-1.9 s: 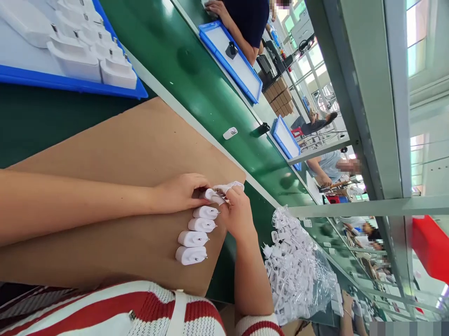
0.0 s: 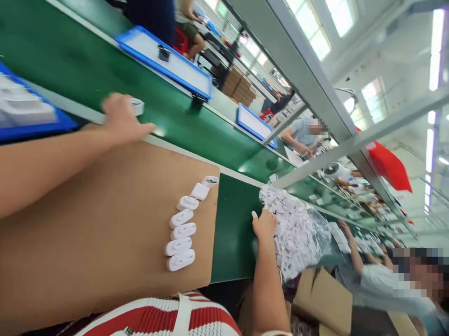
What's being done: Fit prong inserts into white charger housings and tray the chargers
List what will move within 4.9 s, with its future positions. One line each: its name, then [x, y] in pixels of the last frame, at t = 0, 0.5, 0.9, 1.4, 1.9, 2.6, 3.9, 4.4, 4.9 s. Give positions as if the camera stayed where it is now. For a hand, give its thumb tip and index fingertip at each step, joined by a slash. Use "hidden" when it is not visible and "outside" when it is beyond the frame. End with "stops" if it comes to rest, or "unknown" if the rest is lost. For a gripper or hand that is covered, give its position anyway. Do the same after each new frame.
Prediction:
white charger housing: [149, 119] [168, 122] [175, 191] [168, 183] [168, 182] [176, 183] [190, 201] stops
white charger housing: [200, 191] [200, 191] [200, 191] [200, 191] [200, 191] [200, 191] [194, 189] [193, 186] [189, 181]
white prong insert: hidden [244, 204] [222, 190] [202, 180] [187, 181] [188, 183] hidden hidden hidden
right hand: [255, 212]/[258, 207] [243, 202]/[245, 200] [221, 187]/[218, 185] [209, 184]/[196, 172] [198, 182]/[181, 180] [192, 180]/[185, 176] [262, 208]/[265, 204] [244, 181]/[242, 174] [254, 181]/[261, 176]

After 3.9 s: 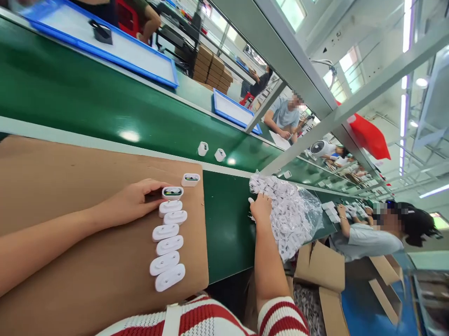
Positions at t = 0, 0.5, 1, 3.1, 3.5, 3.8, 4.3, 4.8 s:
white charger housing: [173, 193] [171, 190] [164, 185] [174, 195] stops
white charger housing: [203, 148] [203, 148] [203, 148] [136, 145] [126, 190] stops
white prong insert: hidden hidden hidden [218, 191] [173, 184] [139, 177] [131, 184] [131, 185]
left hand: [169, 198]/[172, 190] [169, 196]/[170, 187] [163, 190]/[165, 184] [146, 158]/[141, 145] [131, 197]/[138, 180] [125, 194]/[133, 185] [119, 194]/[116, 196] [120, 193]/[118, 195]
right hand: [252, 198]/[255, 193] [229, 174]/[226, 167] [240, 171]/[248, 165] [213, 196]/[218, 186] [166, 186]/[172, 178] [139, 181]/[136, 173] [148, 185]/[142, 190] [147, 186]/[142, 192]

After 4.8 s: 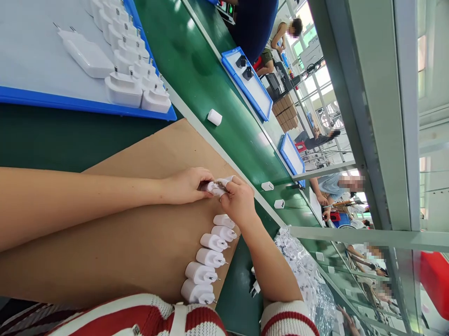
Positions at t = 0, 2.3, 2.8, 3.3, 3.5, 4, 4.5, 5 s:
white charger housing: [212, 188] [229, 206] stops
white charger housing: hidden [260, 180] [257, 182] [247, 178] [228, 193] [234, 201] [223, 197] [222, 187]
white charger housing: hidden hidden [246, 168] [225, 161] [203, 174] [201, 163] stops
white charger housing: hidden [245, 169] [248, 173] [232, 166] [212, 180] [213, 173] [215, 165] [215, 165]
white prong insert: hidden hidden hidden hidden [259, 247] [267, 236] [251, 204] [238, 189]
left hand: [214, 193]/[208, 191] [253, 183]/[248, 165] [255, 185]/[254, 174] [244, 185]/[242, 169] [225, 198]/[224, 182] [232, 209]/[225, 189] [221, 202]/[224, 191] [221, 195]/[226, 183]

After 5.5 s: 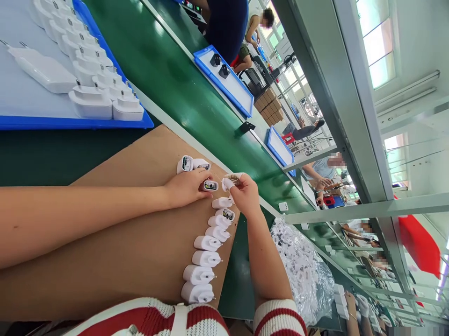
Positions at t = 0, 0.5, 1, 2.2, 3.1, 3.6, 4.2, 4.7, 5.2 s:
white charger housing: [227, 216] [227, 216] [227, 216] [248, 224] [220, 194] [220, 194] [221, 188] stops
white charger housing: [210, 186] [210, 184] [209, 184] [225, 213] stops
white prong insert: [227, 184] [217, 183] [214, 183] hidden hidden hidden hidden hidden hidden
white prong insert: hidden hidden hidden hidden [278, 231] [263, 219] [237, 189] [225, 187] [223, 186]
left hand: [211, 193]/[210, 184] [211, 190]/[205, 191] [210, 190]/[200, 192] [213, 208]/[222, 202] [222, 200]/[217, 190] [224, 202]/[219, 191] [223, 193]/[220, 188] stops
right hand: [225, 184]/[223, 178] [226, 188]/[217, 187] [223, 185]/[216, 189] [252, 234]/[250, 223] [273, 230]/[268, 223] [261, 221]/[260, 210] [233, 188]/[235, 179] [234, 191]/[226, 189] [232, 190]/[226, 191]

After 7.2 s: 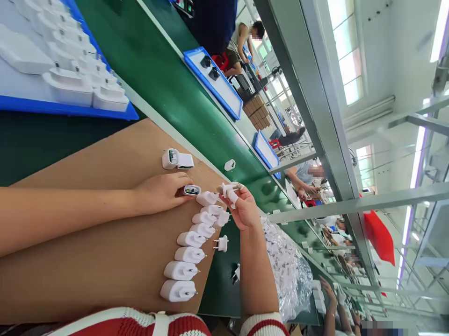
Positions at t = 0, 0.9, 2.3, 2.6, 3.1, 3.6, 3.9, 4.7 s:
white charger housing: [191, 190] [190, 188] [164, 247] stops
white charger housing: [229, 165] [229, 165] [199, 129] [211, 137] [184, 191] [182, 191] [184, 189] [179, 188]
white prong insert: [227, 191] [197, 189] hidden hidden hidden hidden hidden hidden
white prong insert: hidden hidden [237, 242] [248, 226] [222, 194] [199, 188] [200, 186] [189, 188]
left hand: [194, 195]/[189, 193] [189, 193]/[179, 194] [199, 138]/[202, 126] [210, 146]/[206, 134] [188, 203]/[183, 183] [184, 198]/[186, 191] [181, 206]/[192, 181] [180, 197]/[173, 195]
right hand: [226, 191]/[229, 185] [207, 191]/[198, 190] [235, 247]/[235, 237] [243, 228]/[246, 221] [220, 194]/[221, 192] [199, 189]/[199, 181] [199, 188]/[199, 181] [202, 192]/[194, 196]

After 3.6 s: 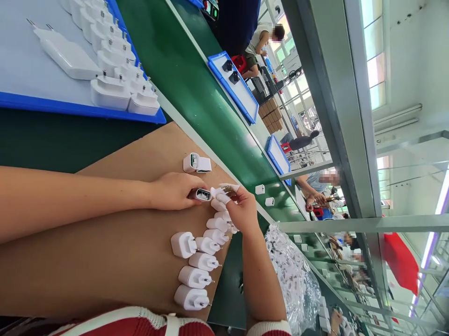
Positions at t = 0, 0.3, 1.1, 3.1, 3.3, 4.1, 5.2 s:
white charger housing: [191, 162] [191, 162] [191, 162] [208, 194] [211, 195] [208, 189] [189, 228]
white charger housing: [201, 195] [203, 194] [199, 193] [185, 245] stops
white prong insert: [218, 194] [219, 192] [207, 193] hidden hidden hidden hidden
white prong insert: hidden hidden hidden [255, 208] [241, 200] [214, 189] hidden
left hand: [202, 203]/[204, 195] [200, 211]/[210, 185] [199, 201]/[193, 199] [211, 201]/[207, 195] [213, 202]/[209, 198] [208, 194]/[201, 195] [225, 135]/[205, 94]
right hand: [219, 196]/[218, 187] [219, 195]/[219, 187] [219, 198]/[211, 202] [255, 207]/[257, 203] [235, 197]/[240, 186] [225, 193]/[221, 197] [261, 248]/[267, 252]

